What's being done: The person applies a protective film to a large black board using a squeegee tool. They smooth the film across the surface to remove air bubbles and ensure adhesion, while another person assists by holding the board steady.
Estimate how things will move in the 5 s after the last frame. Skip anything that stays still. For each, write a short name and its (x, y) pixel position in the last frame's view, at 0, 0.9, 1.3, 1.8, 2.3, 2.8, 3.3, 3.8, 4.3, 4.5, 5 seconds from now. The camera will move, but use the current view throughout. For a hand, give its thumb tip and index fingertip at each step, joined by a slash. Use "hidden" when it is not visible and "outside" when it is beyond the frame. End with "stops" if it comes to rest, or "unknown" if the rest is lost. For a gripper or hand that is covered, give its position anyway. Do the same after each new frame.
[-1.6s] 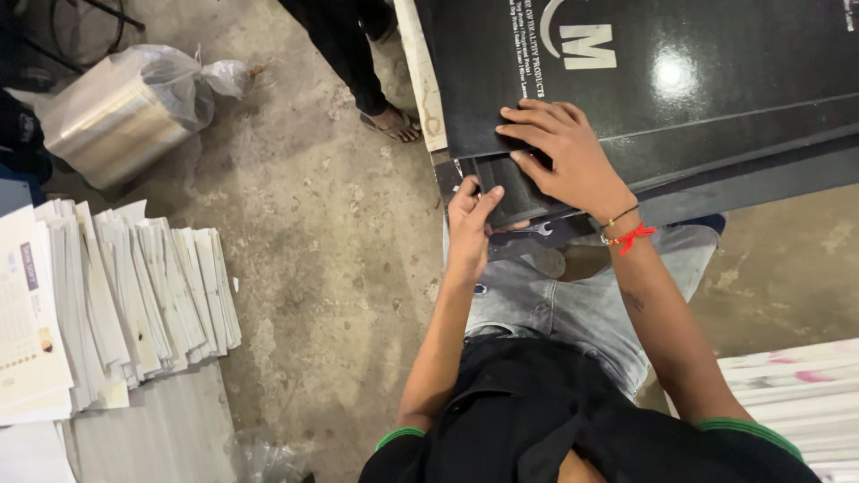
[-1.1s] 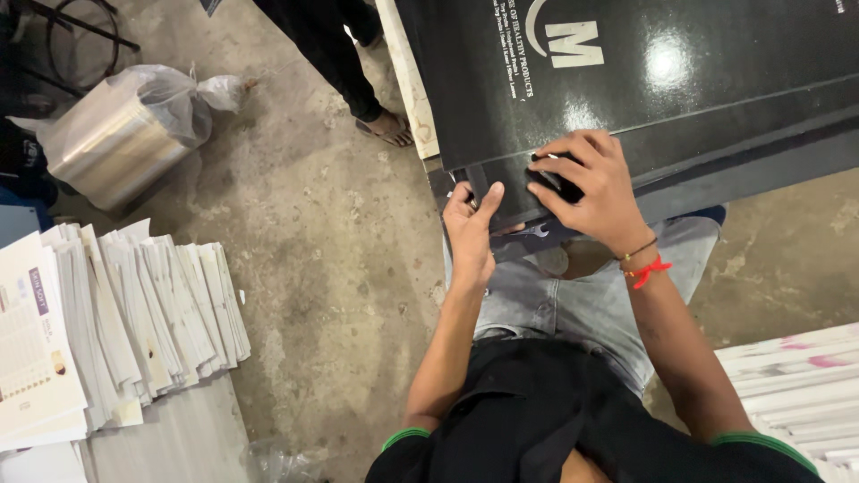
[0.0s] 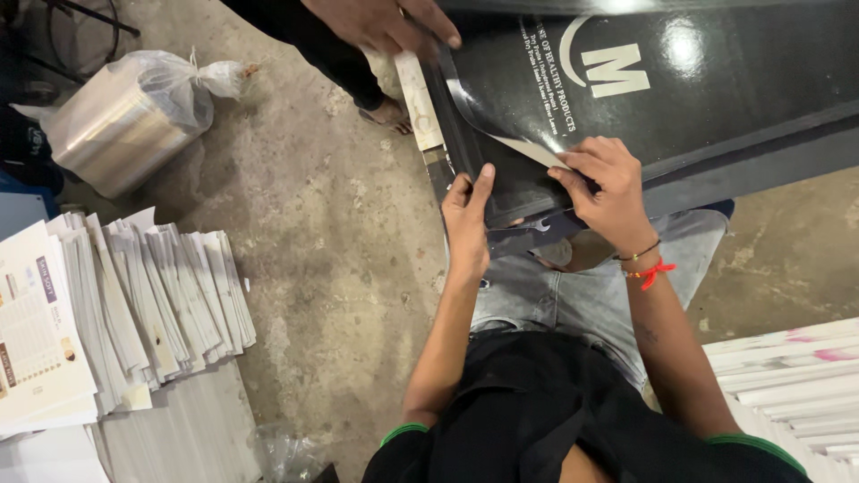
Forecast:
glossy black printed sheet: (644, 83) (662, 60) (731, 16) outside outside hidden hidden hidden hidden hidden hidden
glossy black printed sheet: hidden hidden hidden hidden (820, 77) outside outside outside outside stops
glossy black printed sheet: hidden hidden hidden hidden hidden hidden hidden hidden (534, 174) (539, 173) (709, 104)
left hand: (484, 170)/(489, 185) (496, 179)/(496, 182) (502, 190)/(493, 178) (502, 180)/(493, 179) (498, 172)/(495, 175) (474, 178)/(482, 188) (490, 187)/(485, 189) (498, 187)/(497, 179) (498, 182)/(490, 181) (501, 178)/(493, 177) (484, 172)/(495, 183)
right hand: (551, 171)/(558, 161) (512, 147)/(497, 134) (515, 158)/(510, 142) (541, 204)/(541, 179) (538, 204)/(544, 171) (546, 183)/(542, 162) (573, 130)/(569, 115) (507, 162)/(503, 134) (543, 202)/(552, 158) (547, 209)/(553, 157) (556, 178)/(556, 166)

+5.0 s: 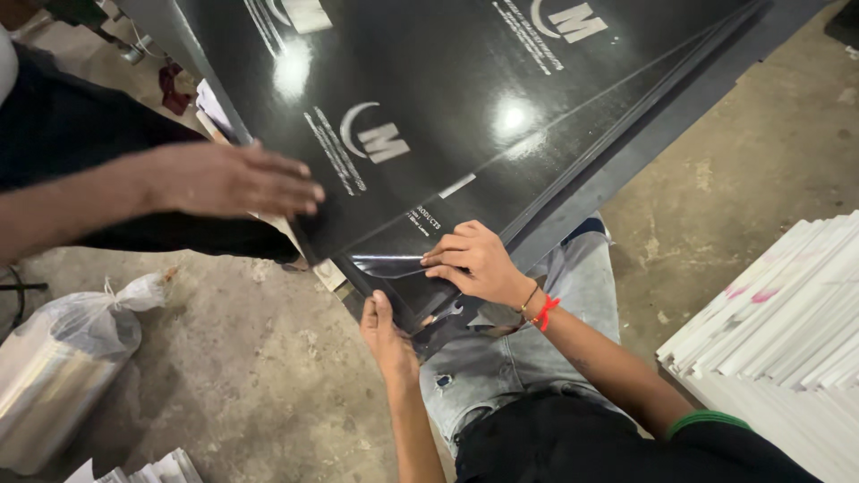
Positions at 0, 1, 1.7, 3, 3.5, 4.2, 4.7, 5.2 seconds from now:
glossy black printed sheet: (510, 181) (466, 118) (451, 128) hidden hidden hidden hidden hidden
glossy black printed sheet: hidden hidden hidden (448, 109) (400, 124) (361, 153) (400, 107) (400, 107)
glossy black printed sheet: hidden hidden hidden hidden hidden hidden (405, 272) (506, 171)
left hand: (376, 291)/(391, 295) (399, 294)/(395, 292) (400, 290)/(388, 279) (382, 288)/(386, 296) (395, 290)/(395, 289) (393, 286)/(391, 290) (371, 293)/(390, 294) (395, 291)/(397, 292)
right hand: (431, 276)/(427, 266) (434, 234)/(426, 226) (406, 290)/(399, 268) (426, 273)/(424, 261) (411, 250)/(393, 243) (419, 306)/(408, 280) (421, 293)/(418, 271) (421, 282)/(420, 266)

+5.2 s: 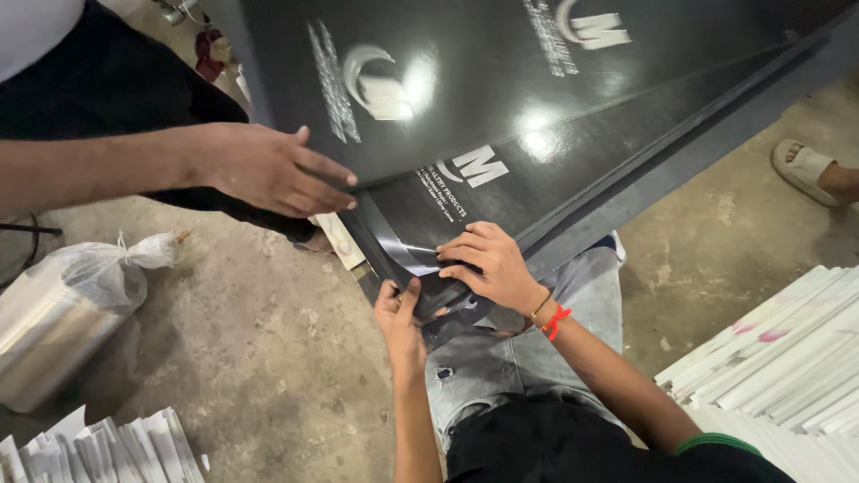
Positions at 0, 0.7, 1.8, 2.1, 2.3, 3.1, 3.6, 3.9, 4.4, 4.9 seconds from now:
glossy black printed sheet: (544, 174) (519, 113) (509, 111) (509, 111) (509, 111) hidden hidden hidden hidden hidden
glossy black printed sheet: hidden hidden (420, 280) (425, 276) (417, 265) (514, 113) (506, 114) (506, 115) (514, 120) (514, 120)
glossy black printed sheet: hidden hidden hidden hidden hidden hidden hidden hidden (436, 274) (545, 189)
left hand: (414, 279)/(415, 280) (416, 274)/(414, 282) (416, 275)/(416, 282) (406, 277)/(413, 288) (393, 282)/(414, 285) (416, 280)/(413, 274) (414, 278)/(407, 269) (417, 278)/(411, 263) (414, 272)/(406, 263) (406, 266)/(414, 271)
right hand: (443, 273)/(444, 257) (445, 262)/(444, 250) (447, 297)/(437, 265) (450, 294)/(439, 266) (450, 287)/(440, 266) (446, 258)/(445, 246) (423, 262)/(400, 246) (440, 282)/(431, 264) (450, 295)/(449, 268) (450, 273)/(457, 261)

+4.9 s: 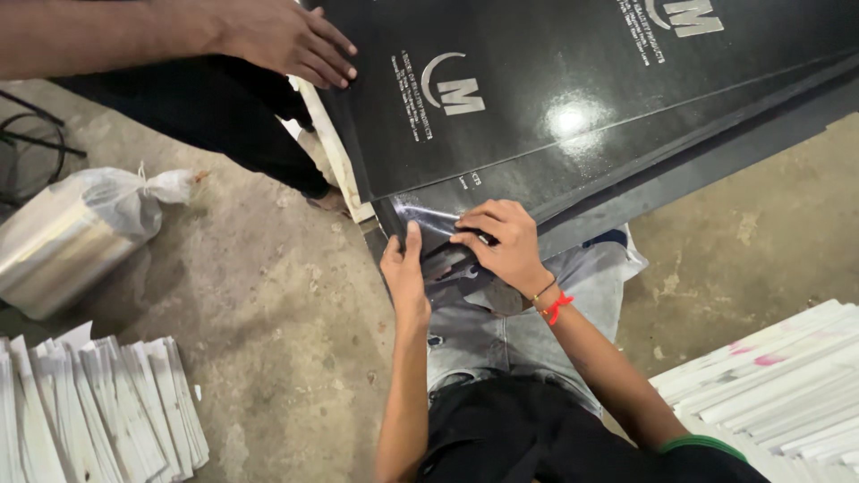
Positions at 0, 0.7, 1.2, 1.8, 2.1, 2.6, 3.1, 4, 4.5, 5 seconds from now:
glossy black printed sheet: (564, 168) (541, 107) (521, 109) (521, 87) (521, 87) (521, 87) hidden hidden hidden hidden
glossy black printed sheet: hidden hidden hidden (489, 223) (498, 195) (470, 164) (427, 128) (408, 129) (397, 116) (397, 116)
glossy black printed sheet: hidden hidden hidden hidden hidden hidden hidden hidden (398, 184) (411, 168)
left hand: (411, 226)/(419, 234) (424, 239)/(423, 226) (421, 242)/(418, 237) (416, 231)/(408, 249) (393, 232)/(409, 237) (385, 230)/(401, 229) (410, 233)/(410, 233) (420, 235)/(411, 246) (412, 232)/(407, 246) (392, 231)/(403, 243)
right hand: (454, 237)/(462, 226) (471, 212)/(468, 205) (414, 217)/(407, 211) (422, 235)/(420, 220) (422, 260)/(419, 213) (402, 243)/(409, 203) (426, 209)/(430, 200) (434, 227)/(423, 211) (434, 260)/(411, 227) (436, 220)/(436, 213)

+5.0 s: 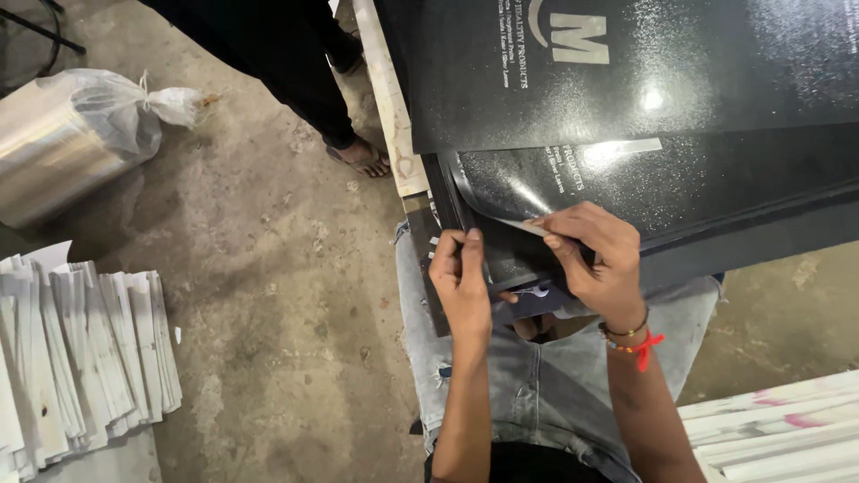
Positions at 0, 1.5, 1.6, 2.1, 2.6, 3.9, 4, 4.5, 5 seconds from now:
glossy black printed sheet: (638, 174) (698, 115) (697, 117) (700, 90) (700, 90) hidden hidden hidden hidden
glossy black printed sheet: hidden hidden hidden hidden (687, 193) (703, 125) (709, 124) (669, 95) (669, 95)
glossy black printed sheet: hidden hidden hidden hidden hidden hidden hidden (656, 202) (649, 174)
left hand: (470, 232)/(480, 249) (505, 242)/(516, 258) (506, 240)/(515, 256) (502, 239)/(507, 273) (482, 240)/(494, 256) (491, 243)/(502, 250) (493, 245)/(502, 247) (501, 242)/(506, 249) (498, 237)/(507, 254)
right hand: (543, 233)/(547, 224) (514, 246)/(517, 214) (509, 262)/(517, 215) (508, 285)/(504, 230) (530, 234)/(542, 217) (512, 202)/(483, 163) (473, 206)/(482, 161) (519, 213)/(525, 206) (521, 269)/(515, 230)

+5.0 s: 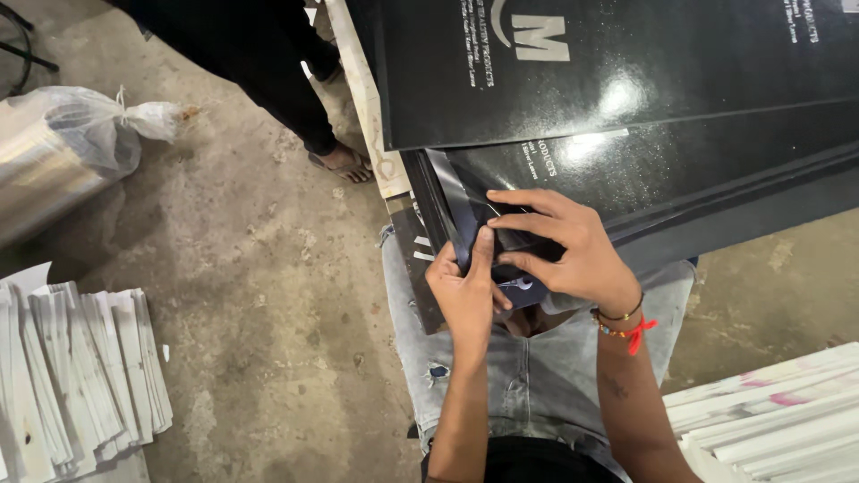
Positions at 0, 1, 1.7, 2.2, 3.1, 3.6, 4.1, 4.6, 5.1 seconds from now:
glossy black printed sheet: (624, 161) (634, 113) (626, 101) (633, 103) hidden hidden hidden hidden hidden
glossy black printed sheet: hidden hidden hidden hidden (650, 119) (675, 77) (623, 106) (607, 107) (607, 107)
left hand: (483, 232)/(493, 248) (479, 235)/(478, 249) (482, 239)/(486, 244) (489, 247)/(487, 246) (486, 239)/(488, 248) (482, 238)/(481, 256) (482, 240)/(488, 243) (480, 235)/(483, 249) (455, 232)/(479, 249)
right hand: (506, 262)/(498, 224) (528, 204)/(529, 199) (480, 230)/(458, 207) (508, 233)/(493, 223) (517, 218)/(514, 198) (630, 135)/(630, 138) (486, 230)/(476, 213) (491, 256)/(492, 212) (502, 234)/(502, 224)

